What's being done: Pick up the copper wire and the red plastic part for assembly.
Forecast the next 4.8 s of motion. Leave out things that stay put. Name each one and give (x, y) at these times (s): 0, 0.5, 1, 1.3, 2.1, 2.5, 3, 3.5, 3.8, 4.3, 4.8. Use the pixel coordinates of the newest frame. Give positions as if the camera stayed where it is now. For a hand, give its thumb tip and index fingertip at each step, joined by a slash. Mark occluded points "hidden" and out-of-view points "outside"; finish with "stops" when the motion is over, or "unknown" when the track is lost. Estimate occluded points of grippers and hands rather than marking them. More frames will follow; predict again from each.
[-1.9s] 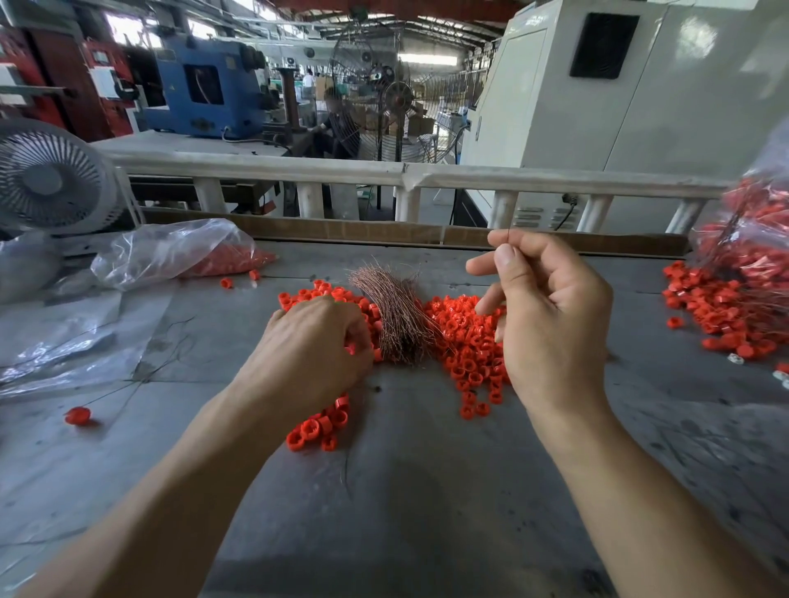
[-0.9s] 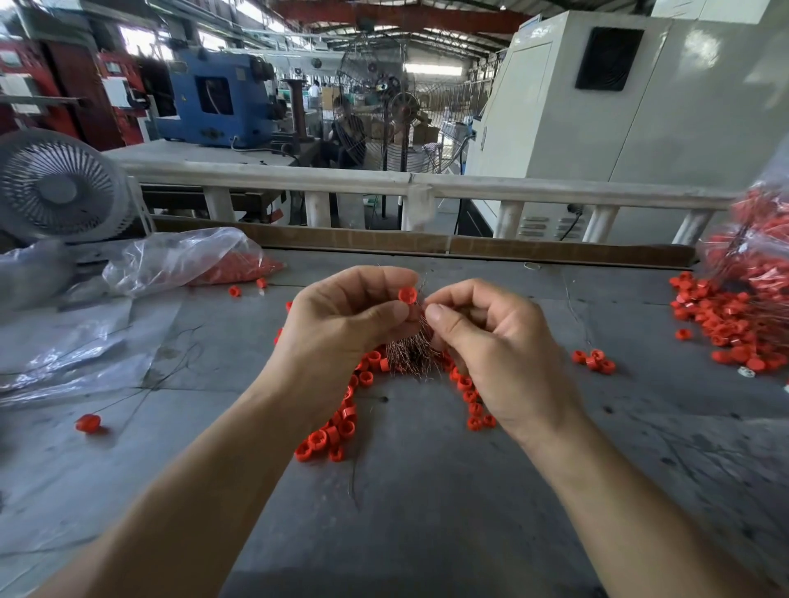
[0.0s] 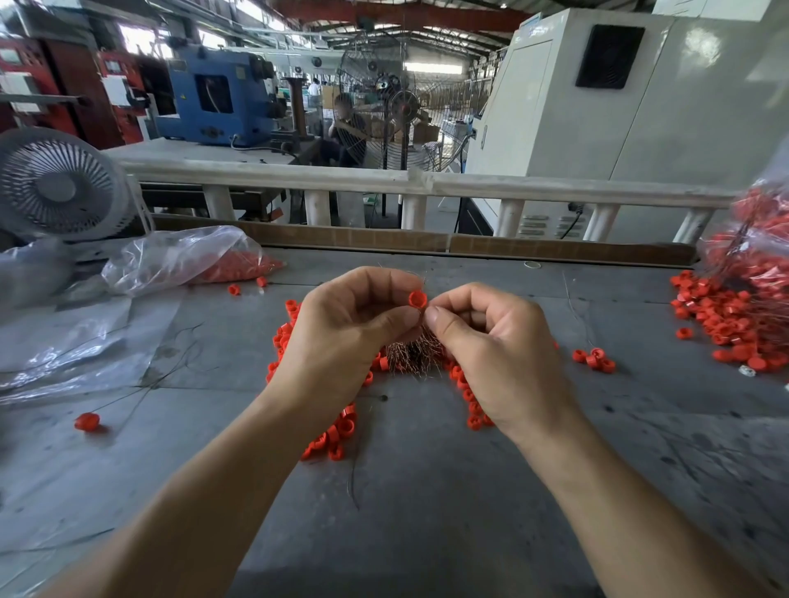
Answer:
left hand: (412, 318)/(416, 289) (403, 306)/(418, 291) (401, 314)/(419, 294) (405, 308)/(419, 293) (397, 294)/(414, 287) (398, 298)/(414, 296) (399, 302)/(413, 299) (400, 302)/(414, 299) (400, 303)/(412, 301) (403, 304)/(415, 301) (412, 312)/(424, 305)
right hand: (429, 310)/(426, 322) (436, 305)/(432, 317) (432, 311)/(430, 324) (443, 304)/(430, 315) (448, 316)/(432, 313) (514, 338)/(515, 348) (493, 349)/(501, 354) (485, 313)/(485, 312) (439, 309)/(434, 303) (435, 306)/(434, 304) (430, 307)/(428, 300)

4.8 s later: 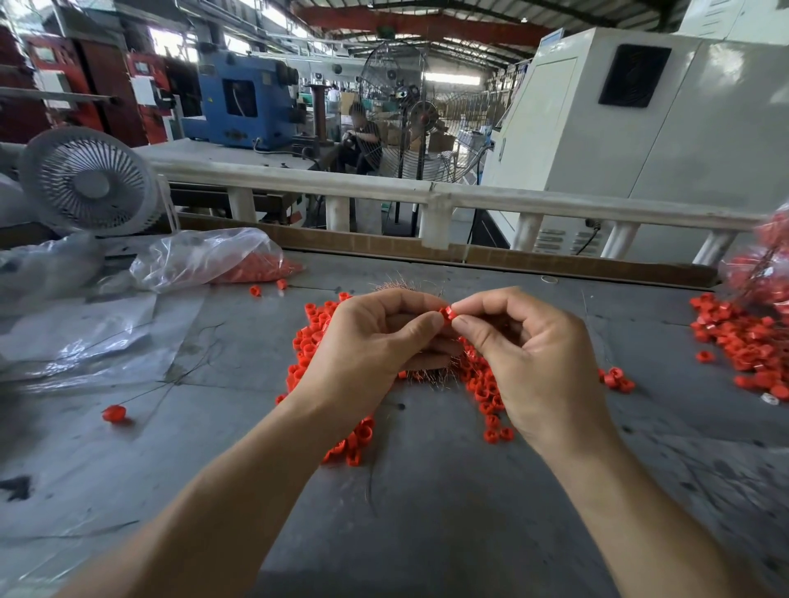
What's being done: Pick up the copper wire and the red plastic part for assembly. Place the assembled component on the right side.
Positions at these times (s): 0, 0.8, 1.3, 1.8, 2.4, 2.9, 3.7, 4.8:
red plastic cap: (445, 313) (448, 316) (449, 321) (457, 323) (449, 319) (449, 331) (453, 341) hidden
thin copper wire: hidden hidden hidden hidden (432, 323) (389, 281) (409, 310) hidden
small red plastic insert: (451, 313) (450, 317) (452, 322) (459, 323) (450, 319) (450, 331) (454, 341) hidden
left hand: (436, 323)/(447, 316) (439, 325)/(453, 316) (442, 324)/(452, 326) (439, 326)/(453, 337) (434, 319)/(443, 328) (428, 315)/(430, 322) (375, 286)/(383, 293) (378, 297)/(389, 306)
right hand: (454, 319)/(453, 312) (456, 327)/(451, 319) (450, 336)/(448, 321) (459, 327)/(466, 331) (441, 330)/(445, 314) (446, 341)/(436, 320) (454, 346)/(452, 336) (403, 399)/(390, 388)

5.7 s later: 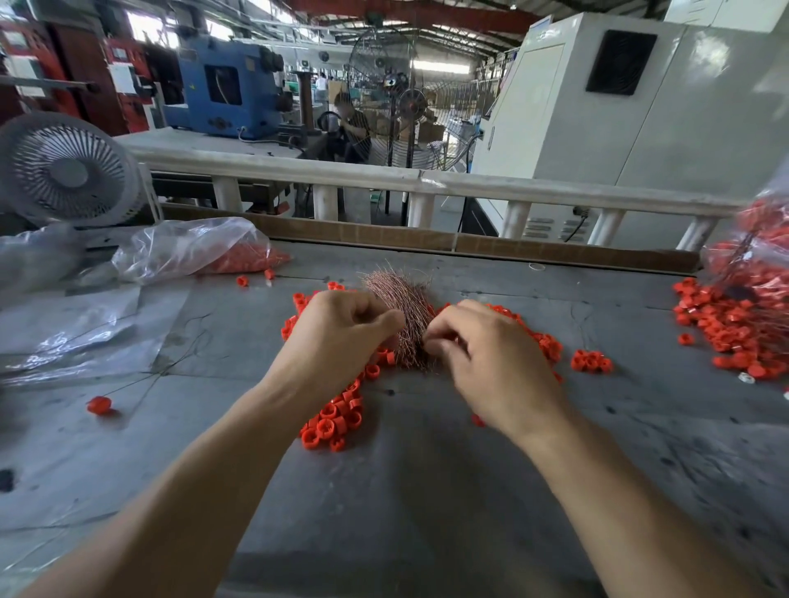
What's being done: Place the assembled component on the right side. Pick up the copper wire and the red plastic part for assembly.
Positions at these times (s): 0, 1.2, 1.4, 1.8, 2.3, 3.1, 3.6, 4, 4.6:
thin copper wire: hidden hidden hidden hidden (442, 352) (408, 295) (437, 305) (481, 309) (466, 356)
left hand: (397, 310)/(393, 335) (393, 309)/(399, 327) (396, 320)/(400, 336) (405, 324)/(410, 339) (422, 355)/(444, 352) (409, 301)/(419, 312) (424, 324)/(428, 339) (461, 383)/(463, 395) (367, 351)/(370, 352)
right hand: (431, 342)/(430, 344) (431, 346)/(438, 331) (430, 342)/(437, 327) (443, 340)/(443, 328) (447, 333)/(446, 337) (413, 334)/(418, 336) (454, 289)/(431, 314) (480, 288)/(463, 290) (461, 318)/(456, 318)

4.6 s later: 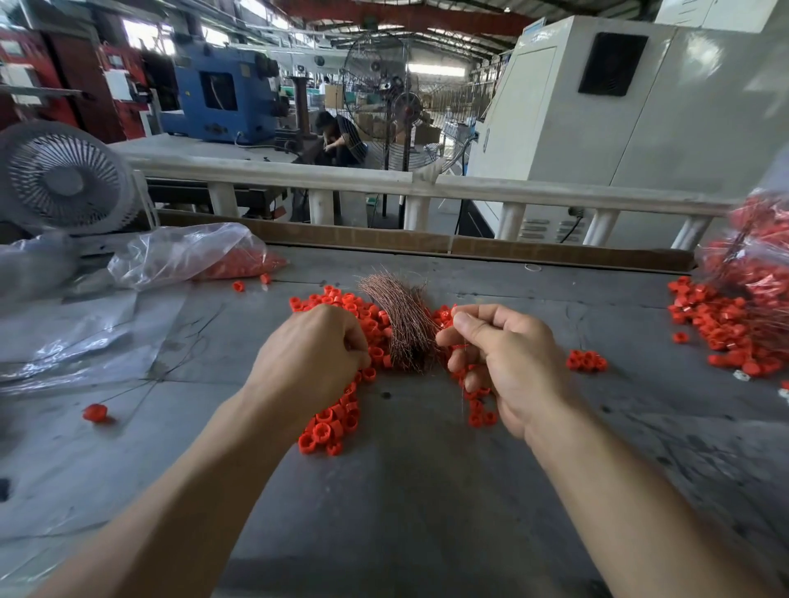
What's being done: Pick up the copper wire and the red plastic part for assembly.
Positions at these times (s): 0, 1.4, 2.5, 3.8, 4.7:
thin copper wire: (461, 358) (429, 319) (426, 322) (431, 315) hidden
left hand: (363, 355)/(365, 355) (419, 326)/(427, 296) (417, 324)/(425, 297) (407, 309)/(419, 299) (404, 305)/(414, 302)
right hand: (456, 320)/(451, 320) (433, 313)/(429, 316) (429, 316)/(425, 327) (447, 314)/(424, 304) (474, 349)/(480, 357)

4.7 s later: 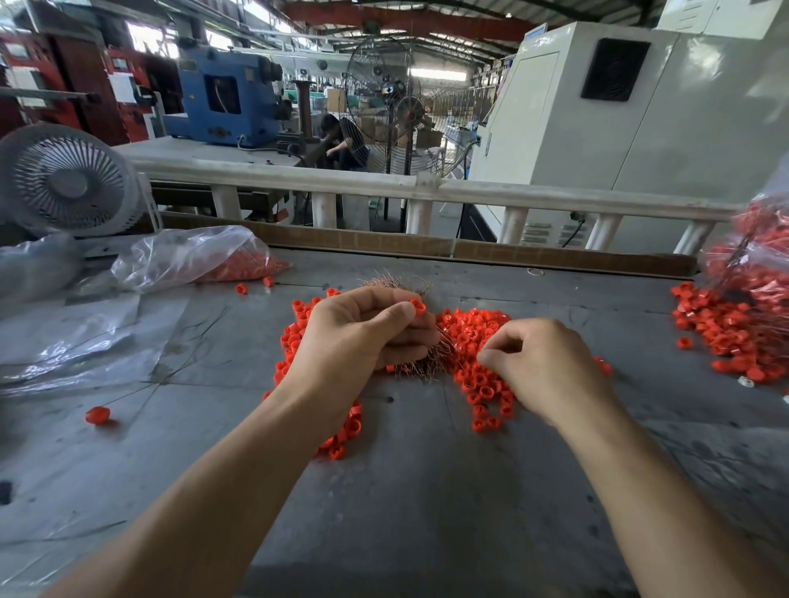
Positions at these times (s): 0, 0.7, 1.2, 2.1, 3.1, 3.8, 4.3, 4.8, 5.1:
red plastic cap: (418, 306) (422, 311) (423, 312) (423, 313) (426, 314) (429, 314) (430, 312) stops
small red plastic insert: hidden hidden hidden hidden (465, 316) (443, 306) (435, 312) stops
left hand: (408, 309)/(418, 306) (412, 314)/(423, 311) (413, 313)/(423, 312) (415, 315)/(426, 315) (416, 317)/(426, 314) (420, 318)/(430, 315) (421, 316)/(429, 312) (427, 319)/(436, 308) (426, 317)/(434, 307)
right hand: (478, 353)/(483, 362) (466, 375)/(480, 381) (470, 375)/(484, 382) (484, 356)/(489, 368) (477, 320)/(465, 313) (452, 301)/(442, 311) (440, 316)/(435, 305) stops

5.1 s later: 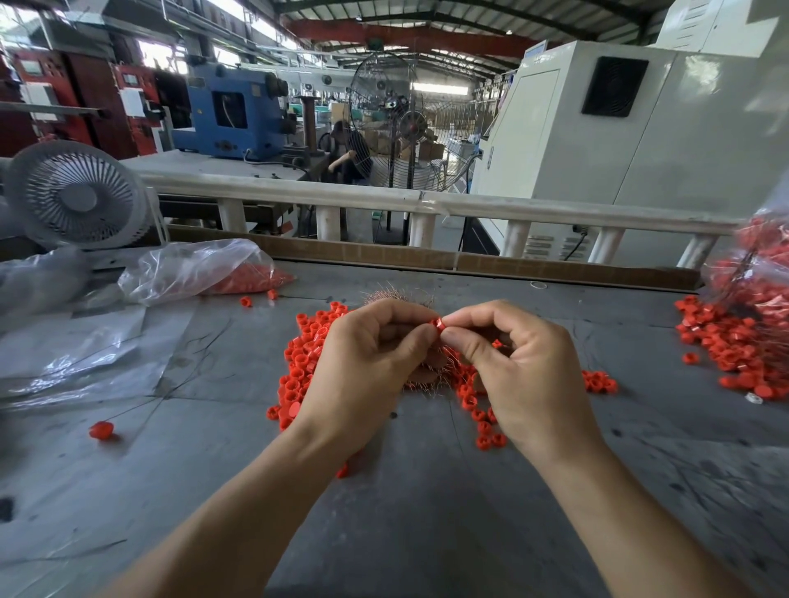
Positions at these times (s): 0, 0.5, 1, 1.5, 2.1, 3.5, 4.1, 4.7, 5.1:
red plastic cap: (439, 324) (441, 323) (439, 323) (441, 326) (440, 333) (436, 331) (432, 344) (422, 353) (459, 329)
small red plastic insert: (441, 324) (442, 323) (441, 323) (442, 326) (441, 333) (437, 331) (434, 344) (424, 353) (461, 329)
left hand: (430, 333)/(438, 323) (434, 333)/(443, 322) (432, 333)/(440, 323) (431, 334)/(442, 326) (430, 338)/(443, 341) (425, 332)/(433, 331) (417, 320)/(425, 320) (402, 316)/(405, 306) (400, 318)/(409, 314)
right hand: (445, 331)/(444, 323) (450, 326)/(445, 320) (446, 331)/(444, 326) (455, 333)/(449, 330) (431, 344)/(443, 332) (438, 342)/(432, 318) (423, 351)/(424, 335) (412, 361)/(411, 344) (461, 335)/(460, 324)

